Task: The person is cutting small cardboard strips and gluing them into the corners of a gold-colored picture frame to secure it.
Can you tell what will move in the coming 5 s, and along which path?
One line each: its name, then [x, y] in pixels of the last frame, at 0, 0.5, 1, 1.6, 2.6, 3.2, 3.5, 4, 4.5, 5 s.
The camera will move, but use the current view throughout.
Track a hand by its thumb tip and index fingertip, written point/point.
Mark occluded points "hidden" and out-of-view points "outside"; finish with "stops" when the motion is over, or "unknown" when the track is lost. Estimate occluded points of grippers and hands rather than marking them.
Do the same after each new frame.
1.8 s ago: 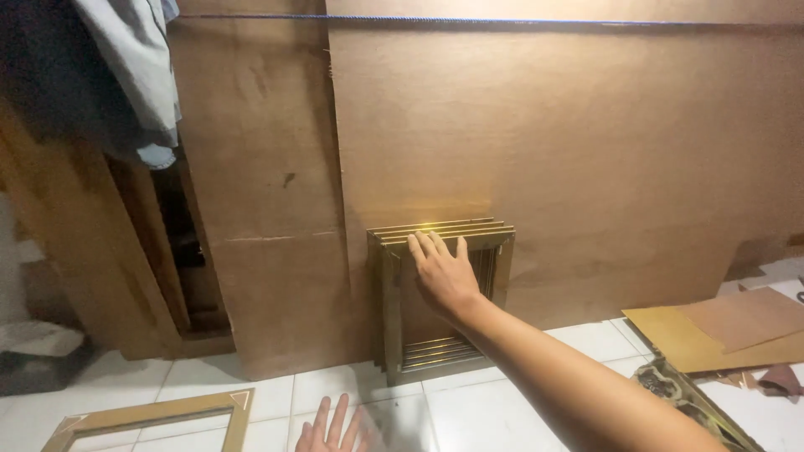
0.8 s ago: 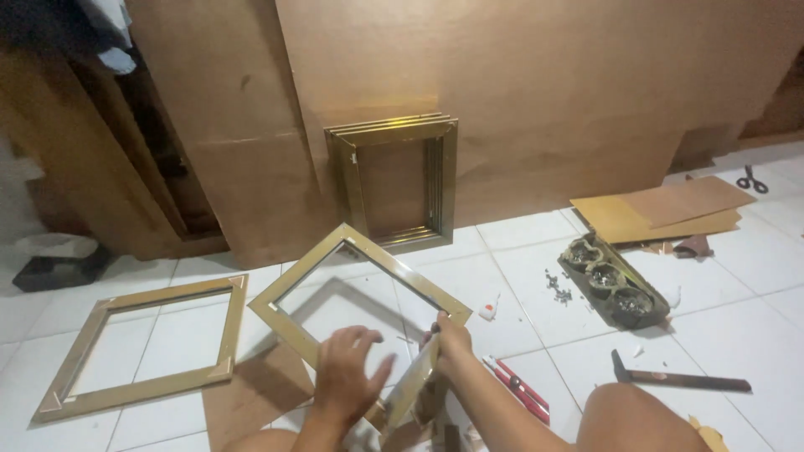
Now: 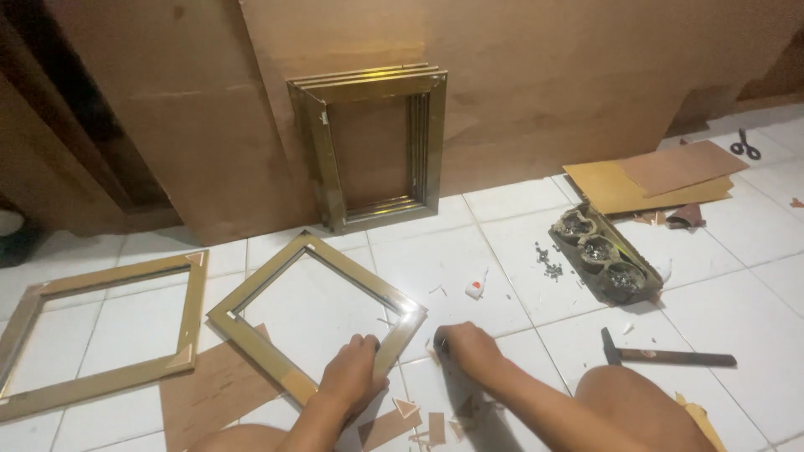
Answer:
small white glue bottle: [475, 289] [475, 289] [475, 289] hidden [450, 325] [447, 324] [448, 322] [444, 322] [440, 314] [440, 314]
small cardboard triangle: hidden [439, 350] [419, 303] [423, 308] [408, 300] [407, 300] [408, 300] [407, 300] [406, 299] [402, 294]
left hand: [380, 383]/[376, 350] [391, 306]/[391, 301] [418, 310]/[417, 299] [420, 315]/[418, 304] [408, 305]/[406, 295] [408, 306]/[404, 294] [408, 307]/[404, 294] [408, 306]/[404, 294] [407, 306]/[404, 293] [406, 303]/[401, 287]
right hand: [446, 351]/[440, 353] [443, 358]/[447, 350] [428, 308]/[427, 304] [456, 286]/[459, 289] [446, 330]/[447, 331] [439, 327]/[442, 329] [442, 326]/[445, 327] [438, 326]/[440, 328] [436, 318]/[437, 322] [435, 318]/[437, 321]

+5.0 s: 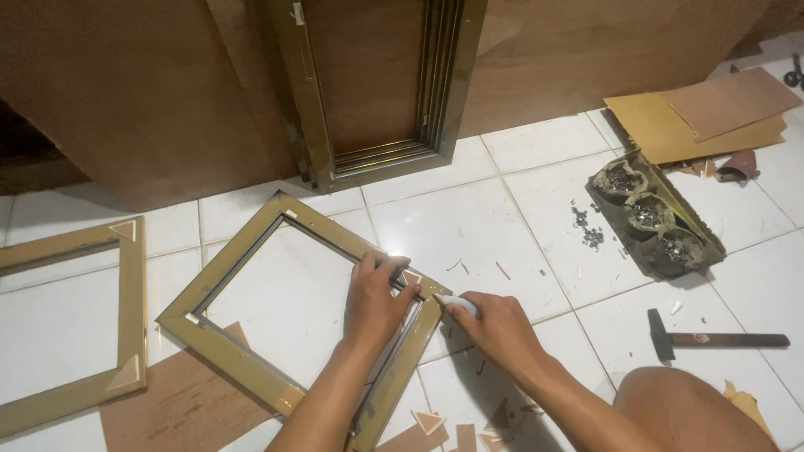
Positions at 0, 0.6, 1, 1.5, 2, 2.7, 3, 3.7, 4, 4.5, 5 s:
small white glue bottle: [462, 305] [521, 261] stops
small cardboard triangle: [411, 277] [425, 277] [439, 286] [437, 297] stops
left hand: [417, 290]/[408, 267] [427, 289]/[415, 271] [442, 298]/[433, 278] [437, 313]/[433, 290] [435, 311]/[431, 289] [436, 312]/[433, 289] [436, 310]/[433, 289] [410, 304]/[428, 295] [412, 304]/[424, 297] [411, 305]/[425, 294] [416, 305]/[428, 291]
right hand: [455, 309]/[455, 310] [513, 271]/[531, 251] [445, 293]/[451, 283] [448, 299]/[451, 287] [451, 302]/[450, 291] [450, 302]/[449, 295] [449, 306]/[445, 300] [460, 331]/[440, 293] [452, 334]/[437, 297] [462, 339]/[433, 302] [472, 323]/[448, 288]

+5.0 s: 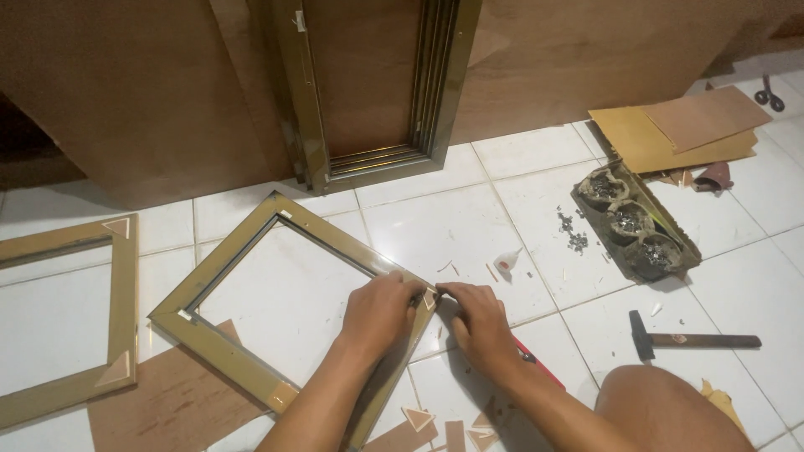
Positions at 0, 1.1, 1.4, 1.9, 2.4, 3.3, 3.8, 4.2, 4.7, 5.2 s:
right hand: [462, 322]/[440, 289] [437, 326]/[428, 302] [443, 326]/[427, 301] [452, 301]/[446, 291] [459, 282]/[459, 295] [469, 291]/[471, 324] [445, 326]/[440, 311] [450, 325]/[430, 296] [443, 313]/[431, 295] [451, 305]/[447, 313]

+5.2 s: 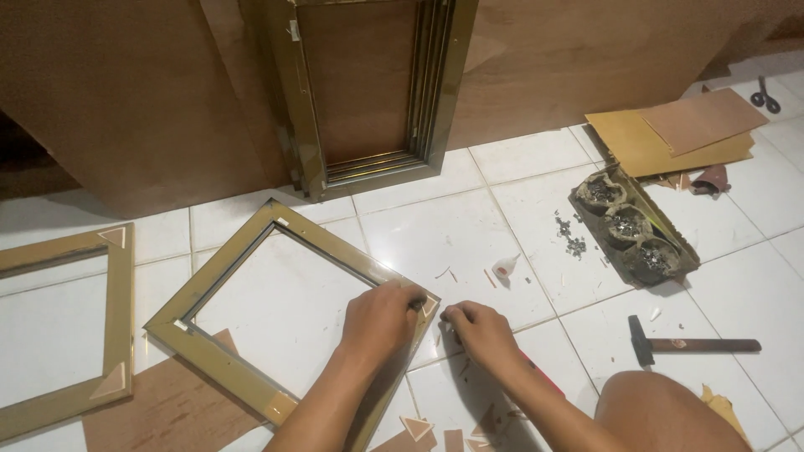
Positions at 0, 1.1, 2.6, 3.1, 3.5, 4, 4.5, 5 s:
gold picture frame: [293, 323] [308, 327] [307, 320] [307, 302] [305, 308] stops
small cardboard triangle: [428, 306] [362, 197] stops
left hand: [408, 309]/[419, 297] [431, 333]/[419, 338] [419, 336]/[409, 308] [416, 328]/[404, 309] [415, 327]/[401, 311] [423, 338]/[412, 337] [415, 311]/[412, 310] [422, 321]/[423, 317]
right hand: [450, 309]/[446, 317] [439, 320]/[414, 310] [461, 306]/[454, 294] [438, 293]/[440, 296] [497, 304]/[500, 336] [422, 409]/[438, 395] [443, 426]/[442, 398] [441, 424]/[431, 409]

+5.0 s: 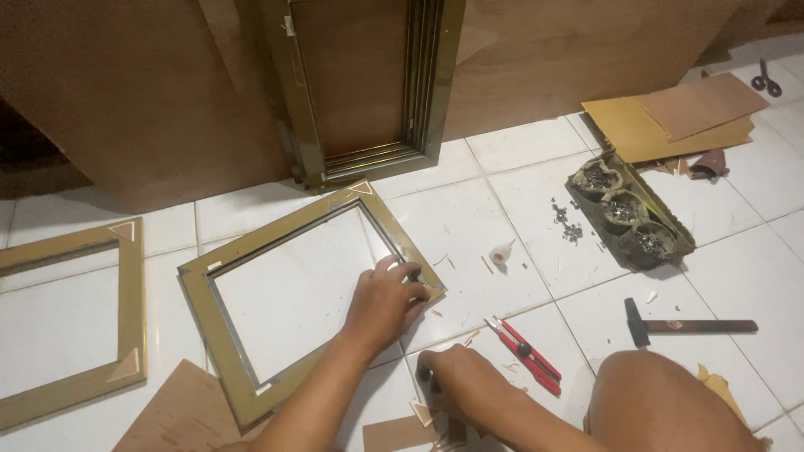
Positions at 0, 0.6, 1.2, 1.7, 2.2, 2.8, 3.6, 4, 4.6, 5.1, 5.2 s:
small white glue bottle: [501, 254] [501, 254] [501, 254] [501, 254] [501, 254] [488, 268] [461, 301] [464, 300] [459, 299] stops
small cardboard triangle: [422, 412] [417, 408] [405, 266] [418, 271] [418, 267] [396, 259] stops
left hand: [422, 304]/[422, 299] [416, 285]/[411, 287] [412, 267]/[414, 258] [425, 277]/[427, 268] [417, 271]/[412, 255] [395, 264]/[389, 251] [396, 263]/[395, 255] stops
right hand: [440, 400]/[430, 386] [420, 412]/[418, 409] [437, 325]/[437, 319] [439, 312]/[435, 310] [451, 315]/[444, 297] [476, 270]/[479, 265] [450, 306]/[456, 300] [451, 304]/[460, 300] [449, 303]/[454, 301] [447, 307]/[450, 309] [445, 305]/[449, 306]

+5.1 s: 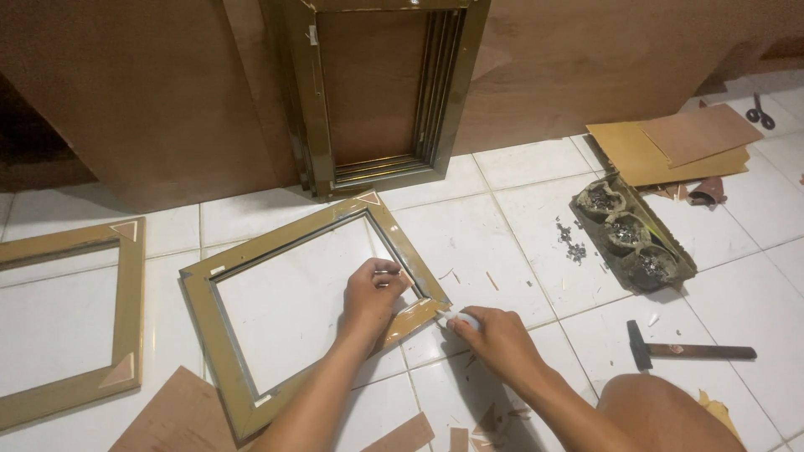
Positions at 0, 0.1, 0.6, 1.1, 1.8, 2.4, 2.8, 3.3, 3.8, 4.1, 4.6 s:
small white glue bottle: [462, 320] [462, 319] [465, 307] [465, 303] [521, 278] stops
small cardboard triangle: [406, 279] [406, 278] [406, 279] [406, 278] [427, 294] [438, 298] [437, 297] [435, 301] stops
left hand: [403, 281]/[400, 272] [403, 282]/[400, 274] [403, 283]/[402, 273] [404, 286]/[400, 273] [426, 299]/[424, 278] [431, 302]/[436, 288] [430, 305]/[432, 286] [431, 308]/[436, 290] [432, 309]/[437, 290] [431, 311]/[434, 285] [417, 313]/[427, 317]
right hand: [452, 325]/[455, 327] [450, 323]/[453, 323] [453, 308]/[458, 311] [458, 302]/[462, 306] [510, 287]/[516, 272] [449, 304]/[447, 297] [445, 299]/[451, 290] [447, 305]/[448, 295] stops

